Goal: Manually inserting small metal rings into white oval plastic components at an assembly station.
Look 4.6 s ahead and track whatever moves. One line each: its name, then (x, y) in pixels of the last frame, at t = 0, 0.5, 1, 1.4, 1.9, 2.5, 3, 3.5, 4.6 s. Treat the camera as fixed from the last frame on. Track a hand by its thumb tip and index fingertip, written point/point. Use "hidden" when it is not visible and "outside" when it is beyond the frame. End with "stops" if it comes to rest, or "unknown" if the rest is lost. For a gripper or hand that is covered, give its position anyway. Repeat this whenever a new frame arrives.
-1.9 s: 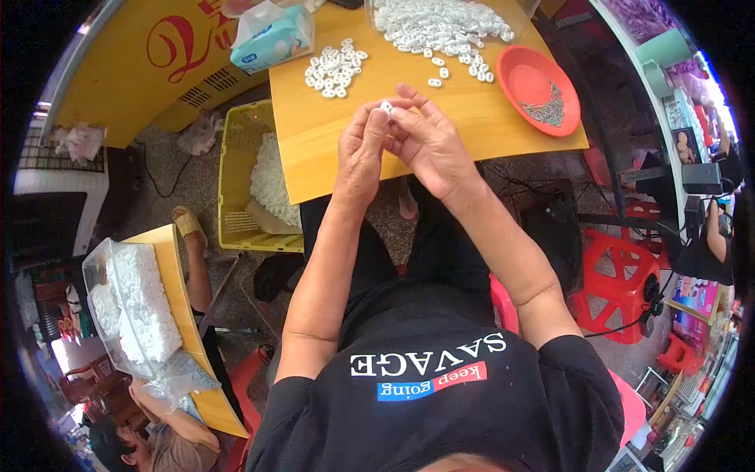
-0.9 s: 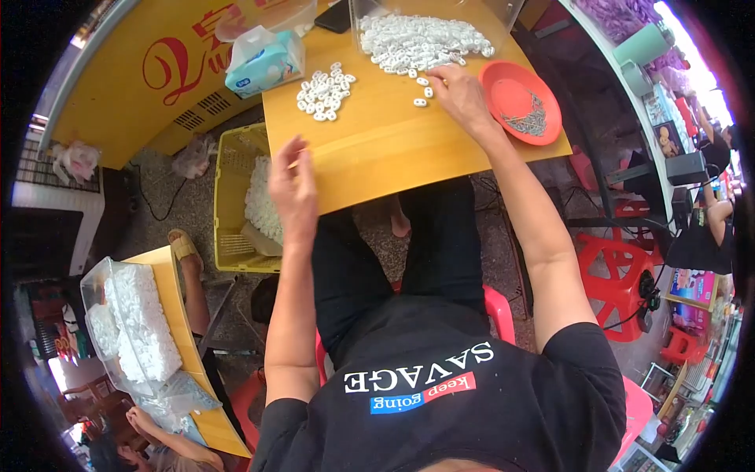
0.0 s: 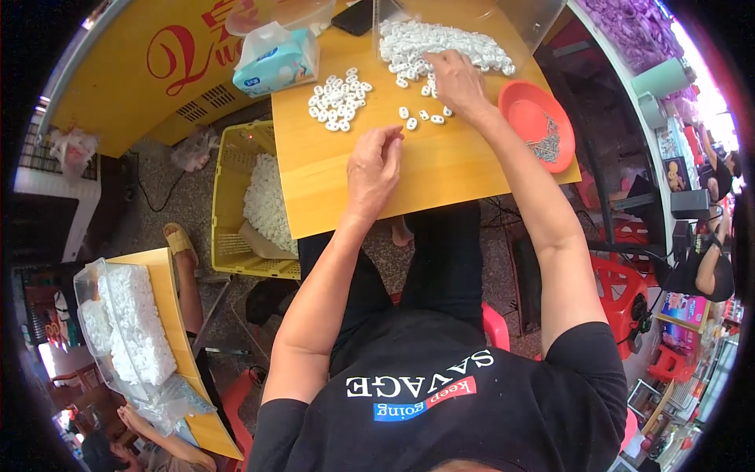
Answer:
white oval plastic insert: hidden hidden hidden (430, 131) (432, 133) (430, 133) (410, 138) (406, 139) (417, 149)
left hand: (397, 142)/(397, 132) (400, 142)/(400, 133) (394, 135)/(394, 126) (387, 128)/(392, 119) (382, 124)/(388, 114) (385, 124)/(390, 114) (403, 137)/(404, 130) (403, 145)/(405, 138) (408, 152)/(413, 149)
right hand: (443, 68)/(430, 56) (436, 76)/(423, 70) (421, 123)/(412, 114) (443, 147)/(438, 134) (444, 141)/(441, 131) (437, 135)/(440, 129) (417, 137)/(412, 143) (413, 141)/(403, 148) (426, 152)/(425, 146)

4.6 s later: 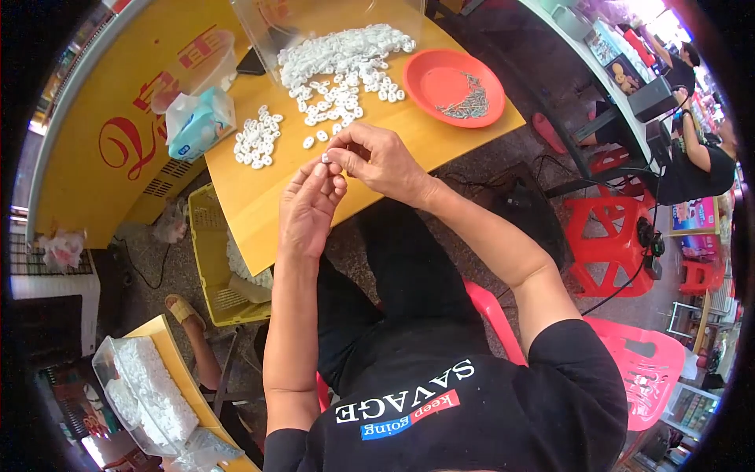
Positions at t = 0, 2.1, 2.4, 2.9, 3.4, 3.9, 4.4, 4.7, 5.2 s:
right hand: (334, 157)/(333, 152) (427, 61)/(428, 52) (365, 107)/(359, 102) (322, 158)/(323, 161) (320, 161)/(325, 164) (326, 163)/(334, 165) (342, 131)/(339, 126) (344, 144)/(339, 135) (337, 150)/(331, 150)

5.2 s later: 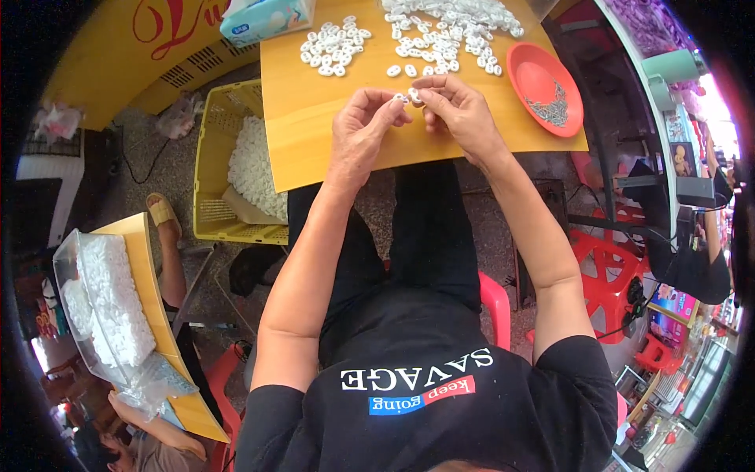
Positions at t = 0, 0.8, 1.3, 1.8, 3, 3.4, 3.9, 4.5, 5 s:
white oval plastic insert: (400, 98) (399, 101) (398, 101) (404, 99) (288, 103) hidden hidden hidden hidden
white oval plastic shell: (414, 96) (415, 91) (413, 92) (408, 93) (289, 103) hidden hidden hidden hidden
white oval plastic insert: hidden hidden hidden hidden hidden hidden (436, 78) (434, 76) (412, 81)
left hand: (397, 101)/(397, 99) (396, 102)/(396, 102) (399, 101)/(398, 104) (402, 101)/(402, 105) (294, 106)/(297, 93) (247, 123)/(232, 107) (397, 97)/(402, 86) (401, 101)/(407, 92) (395, 91)/(401, 83)
right hand: (425, 92)/(415, 89) (422, 92)/(414, 89) (420, 97)/(410, 85) (417, 98)/(411, 87) (383, 100)/(376, 82) (451, 60)/(450, 56) (457, 72)/(457, 67) (439, 64)/(444, 63) (422, 82)/(417, 88)

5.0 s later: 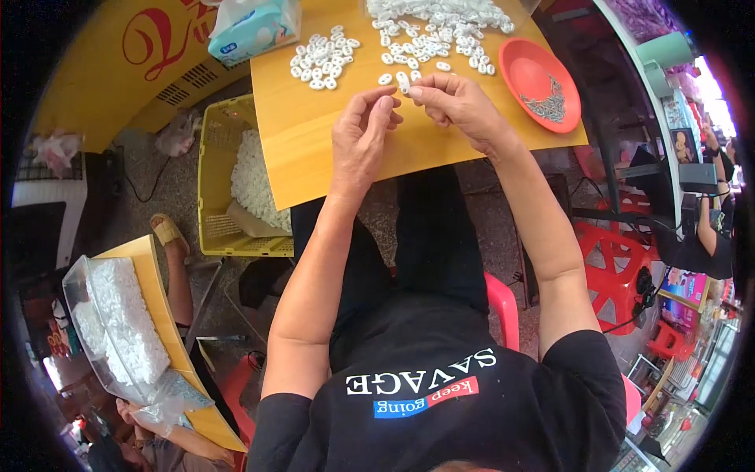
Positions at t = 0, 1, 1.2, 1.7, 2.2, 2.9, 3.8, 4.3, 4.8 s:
white oval plastic insert: (405, 88) (400, 96) (396, 95) (399, 109) (388, 100) (380, 104) (384, 104) (390, 103) hidden
left hand: (388, 100)/(393, 92) (395, 107)/(389, 98) (392, 107)/(391, 100) (392, 109)/(390, 108) (384, 102)/(387, 100) (379, 107)/(380, 102) (384, 107)/(384, 104) (388, 106)/(387, 103) unknown
right hand: (414, 90)/(410, 95) (408, 95)/(401, 98) (406, 97)/(398, 98) (408, 112)/(404, 116) (459, 81)/(459, 75) (523, 77)/(522, 71) (540, 66)/(541, 63) (538, 61)/(539, 58) (532, 58)/(538, 60)

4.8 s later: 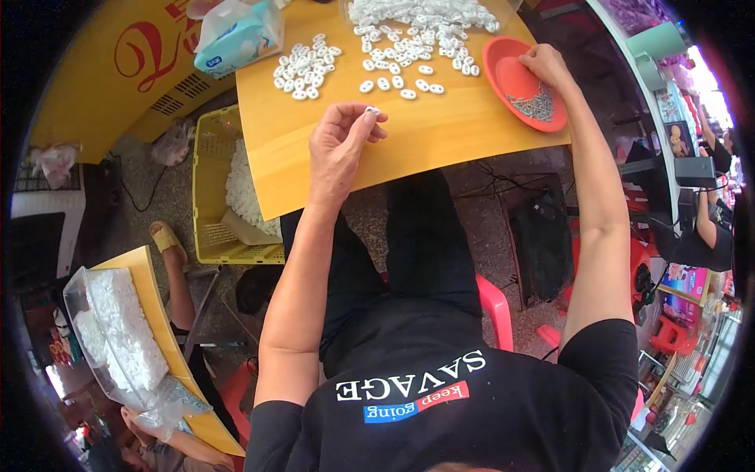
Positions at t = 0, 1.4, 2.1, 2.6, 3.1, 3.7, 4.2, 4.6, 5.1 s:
white oval plastic insert: hidden (376, 109) (374, 108) (381, 111) (375, 111) (373, 111) (369, 107) (363, 107) (361, 105)
white oval plastic shell: (367, 86) (367, 86) (367, 86) (367, 86) (367, 86) (367, 86) (361, 85) (378, 85) (380, 102)
right hand: (522, 57)/(528, 58) (383, 99)/(382, 105) (380, 97)/(382, 107) (387, 101)/(395, 101) (384, 104)/(393, 108) (383, 96)/(391, 104) (369, 84)/(365, 76) (388, 83)/(377, 75) (390, 101)/(378, 89)

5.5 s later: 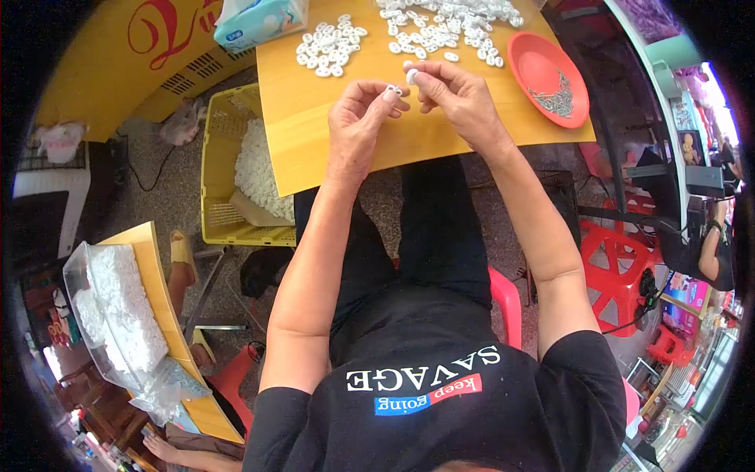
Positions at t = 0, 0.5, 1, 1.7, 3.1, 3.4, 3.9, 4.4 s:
white oval plastic insert: (394, 90) (394, 91) (398, 91) (397, 86) (304, 132) hidden hidden hidden
white oval plastic shell: (412, 77) (407, 81) (408, 80) (397, 84) (304, 132) hidden hidden hidden
white oval plastic component: (408, 65) (408, 65) (408, 65) (408, 65) (408, 65) (408, 65) (395, 73) (382, 81)
left hand: (393, 92)/(393, 88) (395, 92)/(395, 94) (398, 91)/(398, 95) (396, 89)/(398, 96) (305, 140)/(317, 125) (235, 138)/(219, 125) (376, 88)/(377, 78) (374, 74)/(379, 66)
right hand: (416, 79)/(407, 68) (416, 81)/(410, 71) (418, 84)/(411, 74) (408, 90)/(402, 75) (361, 114)/(350, 89) (420, 56)/(421, 51) (389, 74)/(390, 67) (433, 45)/(434, 42)

